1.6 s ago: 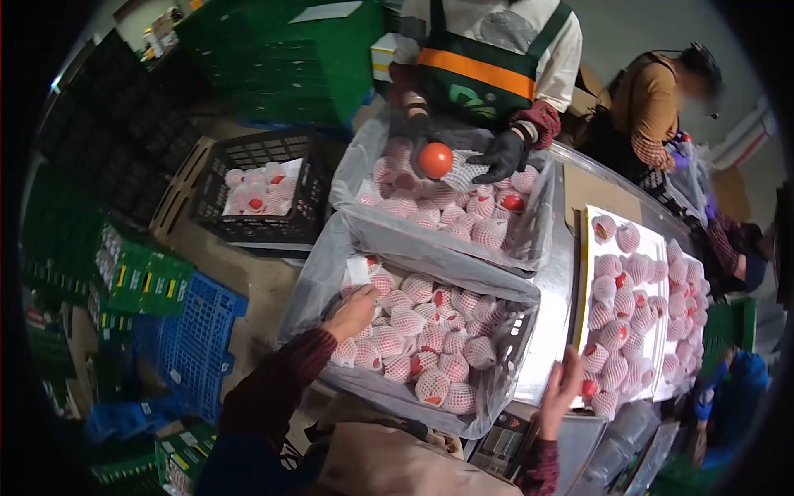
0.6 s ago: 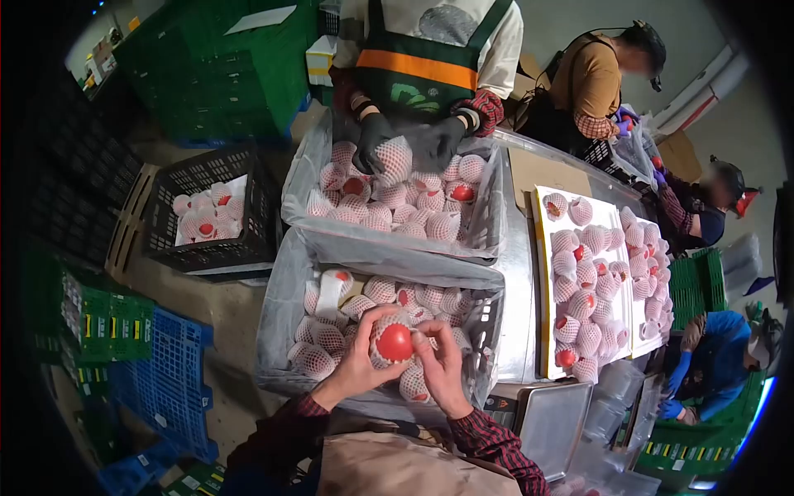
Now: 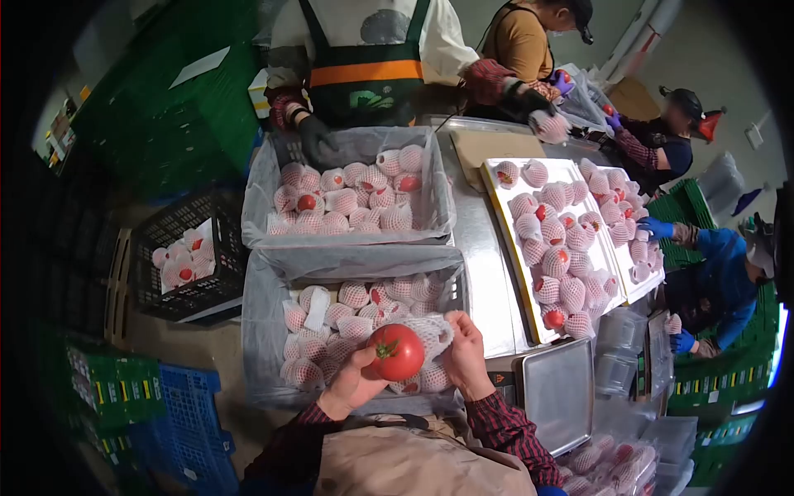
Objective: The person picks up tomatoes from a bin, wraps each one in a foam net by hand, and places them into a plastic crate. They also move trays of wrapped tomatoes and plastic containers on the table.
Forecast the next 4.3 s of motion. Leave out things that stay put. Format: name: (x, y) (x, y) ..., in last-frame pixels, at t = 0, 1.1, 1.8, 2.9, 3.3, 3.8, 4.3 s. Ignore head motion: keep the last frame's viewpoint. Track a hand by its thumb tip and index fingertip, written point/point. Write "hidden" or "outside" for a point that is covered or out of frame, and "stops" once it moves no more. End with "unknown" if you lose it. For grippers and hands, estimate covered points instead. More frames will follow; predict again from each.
red tomato: (396, 352) (397, 341) (400, 343) (552, 282) (582, 266) stops
white foam net: (428, 334) (386, 312) (410, 331) (554, 279) (582, 266) stops
left hand: (371, 350)/(398, 334) (388, 360)/(390, 321) (409, 363)/(395, 314) unknown
right hand: (449, 318)/(443, 318) (441, 330)/(414, 356) (437, 354)/(437, 357) unknown

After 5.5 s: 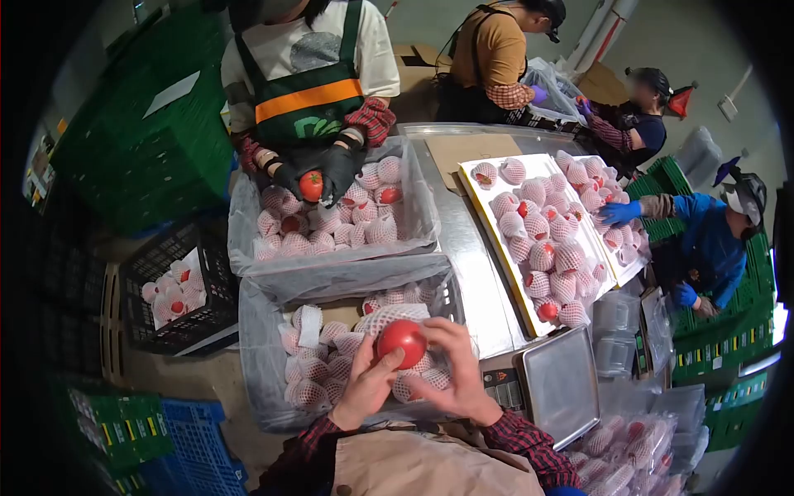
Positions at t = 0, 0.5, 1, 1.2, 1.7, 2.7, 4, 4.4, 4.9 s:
red tomato: (401, 343) (432, 346) (417, 358) (412, 362) (427, 354) (430, 370) hidden hidden hidden
white foam net: (387, 319) (378, 333) (391, 341) (395, 338) (385, 336) (396, 355) hidden hidden hidden
left hand: (399, 354)/(397, 324) (372, 340)/(380, 331) (404, 371)/(399, 337) (411, 372)/(400, 336) (381, 348)/(386, 338) (400, 377)/(415, 348) (341, 321)/(338, 313) (391, 313)/(368, 299) (363, 311)/(352, 299)
right hand: (417, 366)/(430, 330) (452, 349)/(431, 321) (411, 385)/(425, 336) (411, 387)/(417, 343) (453, 344)/(420, 343) (440, 345)/(424, 346) (407, 378)/(407, 377) (409, 389)/(407, 382) (390, 348)/(392, 332)

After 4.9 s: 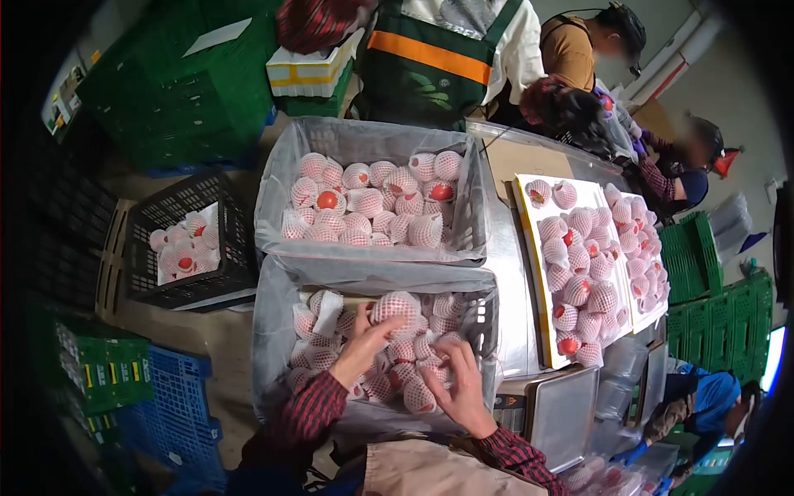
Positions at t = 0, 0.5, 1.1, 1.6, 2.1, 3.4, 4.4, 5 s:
red tomato: (396, 314) (436, 371) (451, 377) (485, 378) (467, 394) (463, 398) (471, 410) (430, 379)
white foam net: (396, 312) (442, 355) (440, 348) (411, 353) (444, 374) (441, 377) (480, 385) (432, 377)
left hand: (400, 319)/(387, 301) (438, 377)/(428, 341) (459, 399)/(448, 355) (400, 358)/(406, 354) (467, 423)/(468, 379) (461, 420)/(460, 379) (465, 430)/(467, 375) (418, 383)/(427, 349)
right hand: (427, 370)/(432, 353) (474, 358)/(472, 360) (466, 395)/(488, 364) (525, 363)/(469, 364) (502, 379)/(464, 400) (502, 377)/(477, 400) (503, 386)/(512, 383) (439, 423)/(448, 418)

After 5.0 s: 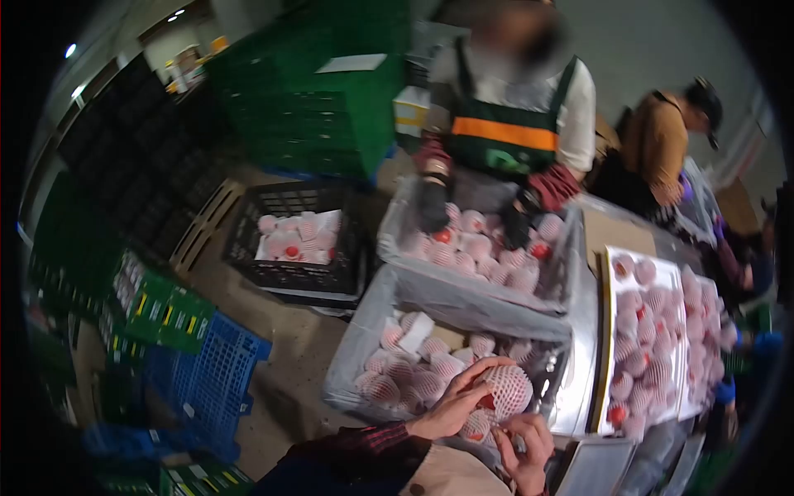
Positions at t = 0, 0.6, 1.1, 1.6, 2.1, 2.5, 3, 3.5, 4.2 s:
red tomato: (502, 391) (273, 246) hidden hidden hidden hidden hidden hidden hidden
white foam net: (505, 389) (273, 246) hidden hidden hidden hidden hidden hidden hidden
red tomato: hidden hidden hidden hidden hidden (519, 350) (518, 390) (514, 402) (546, 407)
white foam net: hidden hidden hidden hidden hidden (519, 350) (521, 377) (534, 400) (505, 369)
left hand: (491, 391)/(507, 365) (270, 250)/(278, 247) outside outside (519, 352)/(518, 341) (527, 360)/(511, 335) (514, 385)/(519, 374) (498, 395)/(521, 389) (501, 384)/(503, 379)
right hand: (497, 431)/(507, 426) (490, 424)/(492, 421) (483, 418)/(490, 417) (504, 420)/(508, 418) (524, 416)/(527, 412) (535, 423)/(538, 418) (533, 390)/(543, 380) (557, 399)/(554, 396) (578, 396)/(540, 390)

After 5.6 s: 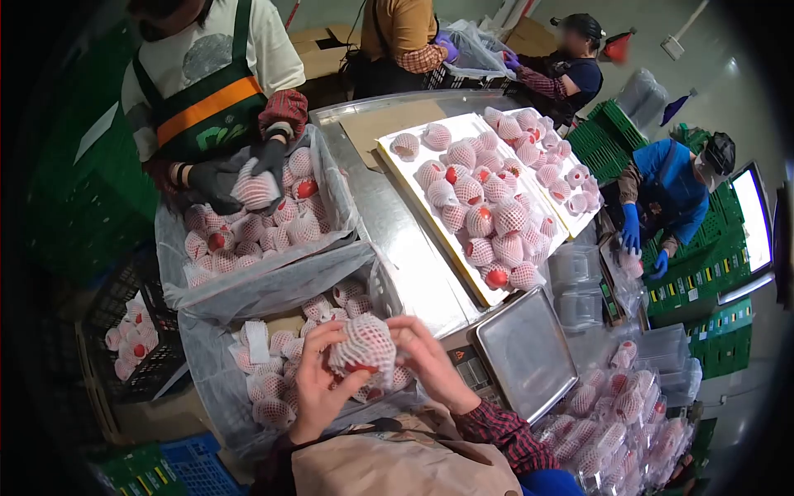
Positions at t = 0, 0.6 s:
red tomato: (362, 350) (554, 215)
white foam net: (365, 343) (554, 215)
left hand: (367, 377)/(344, 335) (310, 354)/(299, 335)
right hand: (398, 340)/(386, 328) (544, 215)/(561, 207)

